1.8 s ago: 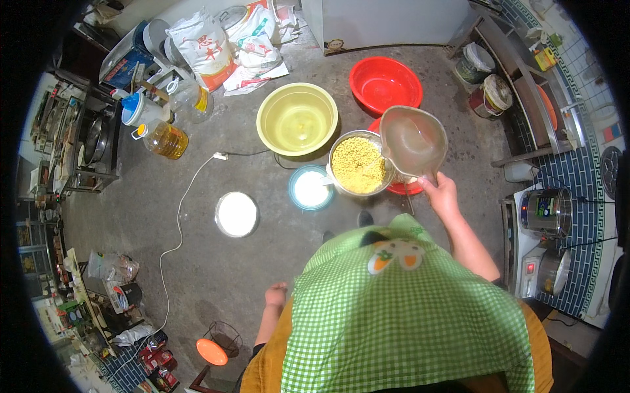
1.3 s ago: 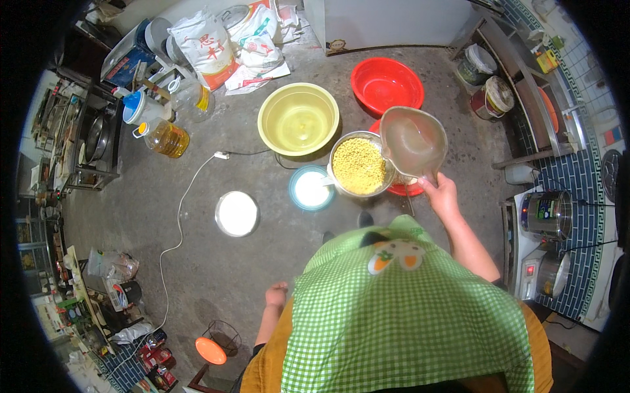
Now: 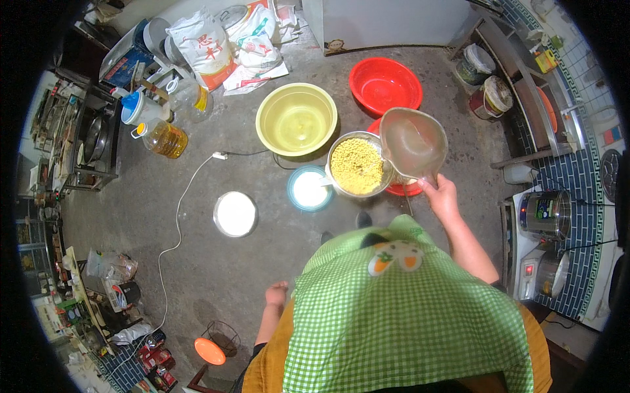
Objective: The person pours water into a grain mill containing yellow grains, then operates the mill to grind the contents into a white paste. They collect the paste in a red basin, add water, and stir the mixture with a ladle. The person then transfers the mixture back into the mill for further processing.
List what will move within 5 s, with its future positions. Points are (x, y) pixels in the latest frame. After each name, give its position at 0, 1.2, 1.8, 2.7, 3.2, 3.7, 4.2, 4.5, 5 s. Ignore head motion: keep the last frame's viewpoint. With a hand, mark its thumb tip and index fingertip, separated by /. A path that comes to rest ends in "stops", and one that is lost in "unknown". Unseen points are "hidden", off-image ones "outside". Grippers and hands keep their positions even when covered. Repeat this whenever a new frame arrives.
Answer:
translucent plastic water ladle: (413, 142) (410, 141) (409, 138) (411, 136) (411, 137) (409, 137) (409, 162) (411, 163) (388, 169)
left hand: (286, 286)/(287, 283) (284, 279)/(285, 278) (282, 279)/(282, 276) (285, 277)/(285, 274) (285, 276)/(285, 274) (297, 231)/(293, 223) (348, 172)/(338, 158) (357, 186)/(355, 176) (316, 191)/(314, 192)
right hand: (421, 183)/(423, 176) (419, 181)/(420, 176) (418, 179)/(419, 173) (420, 175)/(422, 171) (421, 177)/(422, 170) (414, 176)/(415, 175) (411, 190)/(415, 191) (413, 191)/(416, 193) (401, 196)/(407, 198)

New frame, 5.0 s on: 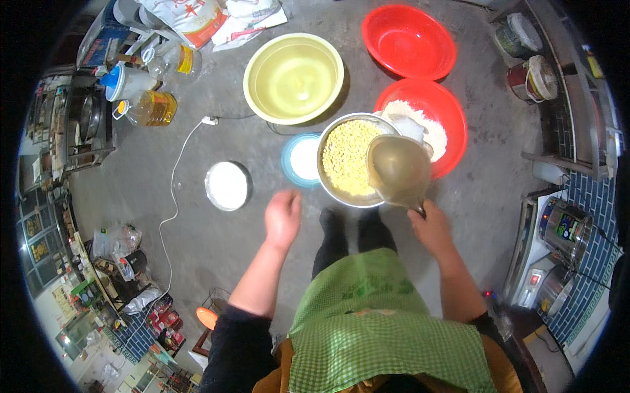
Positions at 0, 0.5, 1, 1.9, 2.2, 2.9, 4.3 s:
translucent plastic water ladle: (400, 170) (369, 152) (365, 168) (359, 167) (387, 155) (378, 164) (367, 158)
left hand: (298, 199)/(295, 198) (254, 310)/(250, 319) (238, 308)/(232, 301) (250, 318)/(242, 308) (249, 314)/(243, 304) (248, 309)/(243, 299) (251, 317)/(248, 309)
right hand: (411, 212)/(419, 213) (367, 178)/(367, 184) (350, 187)/(347, 194) (389, 186)/(390, 188) (412, 188)/(416, 188) (397, 204)/(404, 192) (382, 182)/(384, 192)

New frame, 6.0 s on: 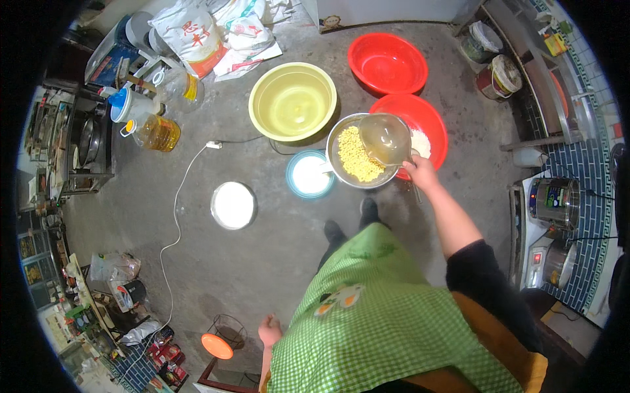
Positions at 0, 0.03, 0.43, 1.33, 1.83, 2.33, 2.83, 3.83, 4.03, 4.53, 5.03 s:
translucent plastic water ladle: (385, 139) (386, 138) (398, 135) (409, 128) (413, 127) (416, 124) (412, 127) (376, 156) (374, 155) (375, 141) (372, 152)
left hand: (274, 320)/(271, 316) (274, 319)/(271, 315) (271, 309)/(269, 306) (261, 271)/(264, 275) (264, 264)/(267, 268) (270, 264)/(274, 268) (275, 265)/(278, 268) (306, 312)/(309, 312) (311, 313)/(315, 314) (309, 313)/(311, 313) (301, 312)/(304, 313)
right hand: (404, 163)/(407, 160) (406, 164)/(408, 159) (415, 167)/(418, 162) (425, 165)/(429, 163) (430, 164)/(433, 164) (433, 164)/(438, 160) (433, 168)/(436, 158) (399, 159)/(399, 153) (402, 162)/(402, 155) (403, 168)/(389, 151) (400, 179)/(387, 165)

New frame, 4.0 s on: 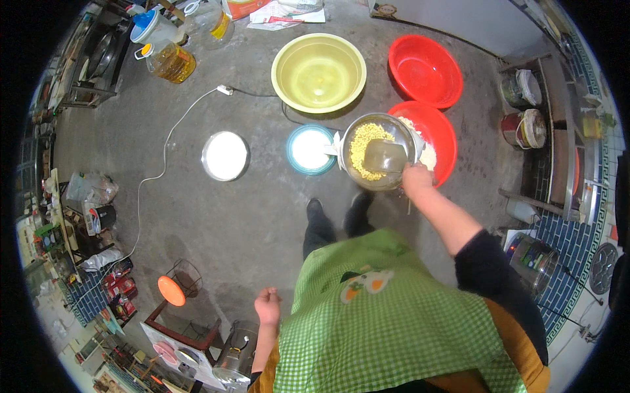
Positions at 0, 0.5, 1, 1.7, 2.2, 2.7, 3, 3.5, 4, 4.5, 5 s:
translucent plastic water ladle: (384, 157) (390, 146) (383, 155) (378, 151) (375, 158) (396, 144) (455, 174) (532, 247) (551, 250) (584, 223) (587, 188)
left hand: (274, 290)/(277, 292) (272, 290)/(274, 290) (264, 286)/(267, 288) (258, 284)/(261, 285) (257, 281)/(259, 283) (250, 272)/(254, 273) (266, 231)/(267, 235) (357, 230)/(364, 219) (437, 211)/(428, 212) (498, 161)/(497, 157) (517, 161)/(515, 157)
right hand: (409, 175)/(410, 168) (408, 181)/(400, 160) (400, 190)/(393, 172) (394, 187)/(390, 169) (398, 182)/(395, 180) (400, 185)/(402, 171) (443, 221)/(440, 210) (508, 275)/(507, 272) (537, 264)/(534, 266) (574, 229)/(572, 232) (582, 191)/(579, 191)

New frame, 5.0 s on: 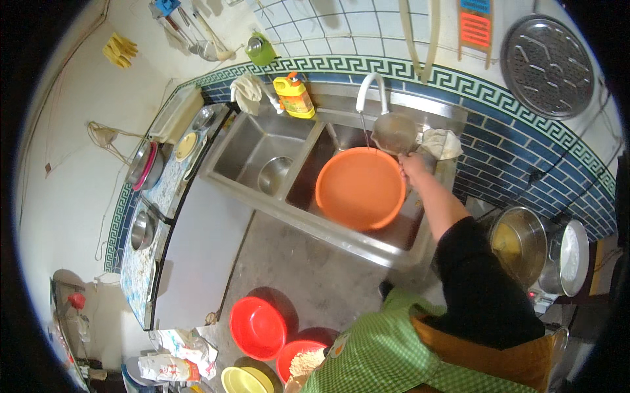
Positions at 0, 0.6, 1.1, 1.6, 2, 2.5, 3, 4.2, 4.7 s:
translucent plastic water ladle: (395, 134) (385, 162) (368, 187) (328, 213) (274, 354) outside outside outside outside
left hand: (300, 377)/(297, 375) (316, 392)/(314, 390) outside outside outside outside outside outside outside
right hand: (399, 155)/(402, 158) (405, 182)/(407, 181) (380, 206)/(385, 210) (359, 230)/(367, 230) (304, 352)/(313, 348) outside outside outside outside

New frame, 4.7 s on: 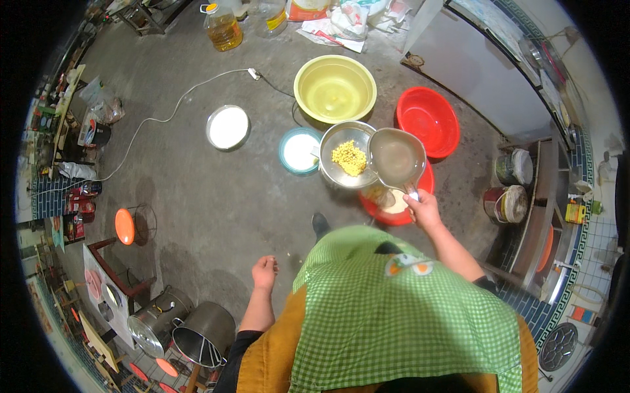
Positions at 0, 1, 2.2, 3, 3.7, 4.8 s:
translucent plastic water ladle: (397, 158) (400, 159) (394, 155) (381, 154) (392, 153) (392, 154)
right hand: (404, 197)/(409, 200) (405, 198)/(409, 203) (402, 195)/(404, 197) (394, 190)/(397, 194) (399, 191)/(404, 196) (400, 192)/(404, 197)

